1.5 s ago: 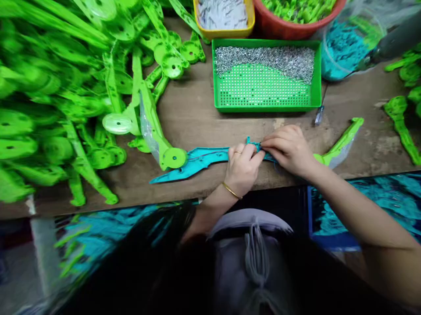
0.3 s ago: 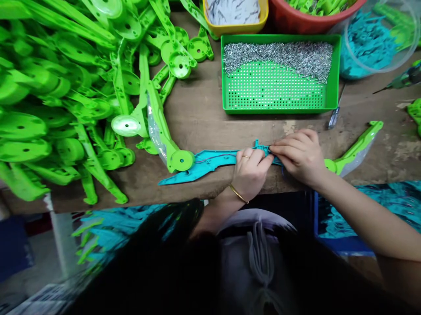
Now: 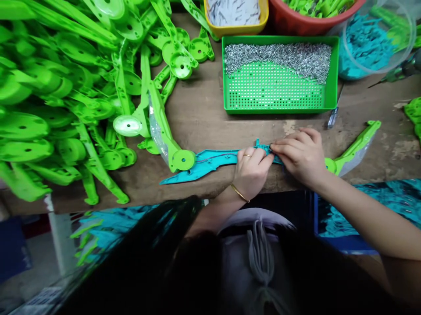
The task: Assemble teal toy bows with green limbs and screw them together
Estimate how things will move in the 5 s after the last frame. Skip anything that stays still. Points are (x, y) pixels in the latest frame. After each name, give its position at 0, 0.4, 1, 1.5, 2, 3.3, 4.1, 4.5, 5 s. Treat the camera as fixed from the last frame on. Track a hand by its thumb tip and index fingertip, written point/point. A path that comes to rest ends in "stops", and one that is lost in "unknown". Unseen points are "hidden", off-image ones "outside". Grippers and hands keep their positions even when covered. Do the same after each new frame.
left hand: (272, 159)/(273, 157) (273, 160)/(272, 159) (237, 157)/(237, 152) (248, 152)/(247, 151) (294, 172)/(281, 161) (282, 157)/(278, 156) (278, 153)/(276, 153) stops
right hand: (275, 151)/(269, 150) (275, 151)/(270, 152) (273, 152)/(269, 152) (277, 153)/(268, 149) (303, 166)/(301, 162) (292, 163)/(293, 160) (288, 160)/(292, 159) (286, 156)/(286, 156) (288, 160)/(293, 160)

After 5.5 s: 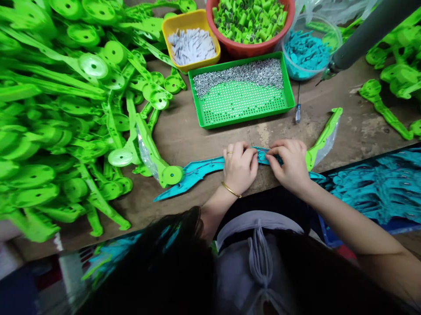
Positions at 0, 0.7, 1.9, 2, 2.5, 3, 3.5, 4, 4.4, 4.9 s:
left hand: (257, 154)/(255, 155) (256, 154)/(257, 154) (255, 152)/(253, 154) (255, 151)/(253, 152) (259, 164)/(256, 160) (255, 158)/(253, 158) (253, 156)/(256, 156) (257, 152)/(256, 153) (261, 165)/(261, 156) (256, 155)/(258, 154)
right hand: (268, 155)/(267, 157) (263, 156)/(261, 155) (263, 154)/(261, 154) (261, 155)/(262, 154) (261, 154)/(262, 155) (261, 154)/(261, 155) (263, 153)/(257, 149) (265, 153)/(264, 153) stops

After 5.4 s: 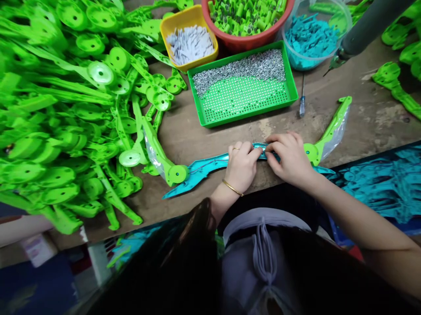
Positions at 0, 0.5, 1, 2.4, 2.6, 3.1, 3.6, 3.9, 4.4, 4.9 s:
left hand: (259, 153)/(261, 153) (257, 155)/(261, 150) (256, 155)/(260, 151) (251, 161)/(259, 151) (255, 162)/(259, 152) (260, 162)/(258, 153) (250, 165)/(248, 161) (253, 168)/(252, 163) (238, 160)/(239, 150) (284, 138)/(281, 140)
right hand: (267, 153)/(266, 154) (265, 151)/(261, 151) (267, 150)/(266, 151) (267, 154)/(268, 150) (270, 156)/(267, 149) (270, 157)/(265, 150) (277, 157)/(276, 152) (287, 161)/(282, 158) (294, 163)/(302, 140) (292, 149)/(290, 146)

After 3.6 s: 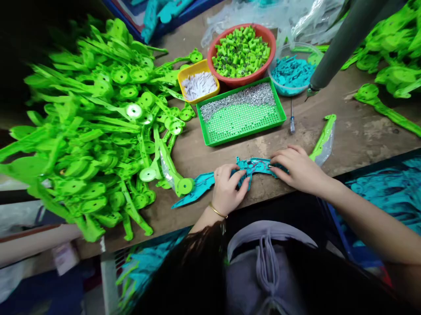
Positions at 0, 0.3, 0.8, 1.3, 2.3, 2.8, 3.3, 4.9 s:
teal bow cover shell: hidden hidden hidden hidden outside outside (67, 19) (11, 99)
left hand: (247, 178)/(246, 174) (250, 180)/(250, 176) (236, 174)/(236, 165) (274, 153)/(273, 155) (160, 29)/(149, 20) (148, 20)/(139, 13) unknown
right hand: (272, 170)/(271, 166) (280, 173)/(277, 170) (288, 175)/(293, 154) (286, 162)/(283, 159) unknown

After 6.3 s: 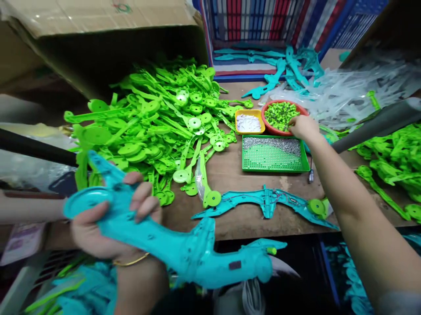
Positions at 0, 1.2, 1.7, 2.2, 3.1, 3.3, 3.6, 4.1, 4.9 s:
teal bow cover shell: (195, 253) (262, 297) (253, 275) (276, 206) (276, 204) (277, 205) (279, 208) (276, 206) (276, 205)
small green spring peg: (272, 251) (284, 304) outside hidden hidden hidden hidden hidden hidden
left hand: (114, 198)/(119, 180) (202, 202)/(242, 214) (200, 195)/(231, 206) unknown
right hand: (289, 128)/(288, 124) (236, 195)/(232, 190) (254, 215)/(250, 198) (300, 234)/(292, 204) (306, 210)/(302, 188) (308, 213)/(303, 190) (309, 214)/(304, 192) (303, 211)/(300, 191) (327, 202)/(317, 190)

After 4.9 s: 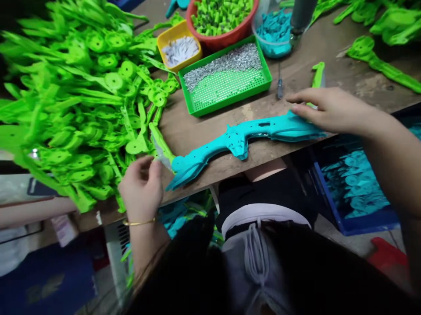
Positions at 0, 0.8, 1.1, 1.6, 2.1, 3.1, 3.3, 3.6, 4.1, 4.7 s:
teal bow half with green limbs: (238, 146) (238, 146) (238, 146) (238, 146) (238, 146) (244, 131) (245, 128) (255, 127) (256, 134) (268, 122)
teal bow cover shell: (237, 140) (251, 122) (263, 105) (263, 107) (260, 113) (254, 117) (253, 116) (257, 121) (257, 128) (269, 115)
left hand: (181, 157)/(188, 156) (301, 119)/(286, 123) (299, 118)/(285, 120) (286, 126)/(280, 125) (281, 131)/(276, 125) (302, 105)/(282, 119) (303, 103)/(277, 124) (316, 91)/(284, 120) (311, 97)/(290, 113) (261, 93)/(253, 111)
right hand: (291, 112)/(283, 103) (316, 87)/(316, 76) (321, 133)/(320, 123) (323, 133)/(315, 125) (313, 138)/(310, 127) (328, 118)/(318, 130) (336, 111)/(326, 124) (358, 95)/(338, 112) (322, 95)/(314, 117) (341, 83)/(331, 107)

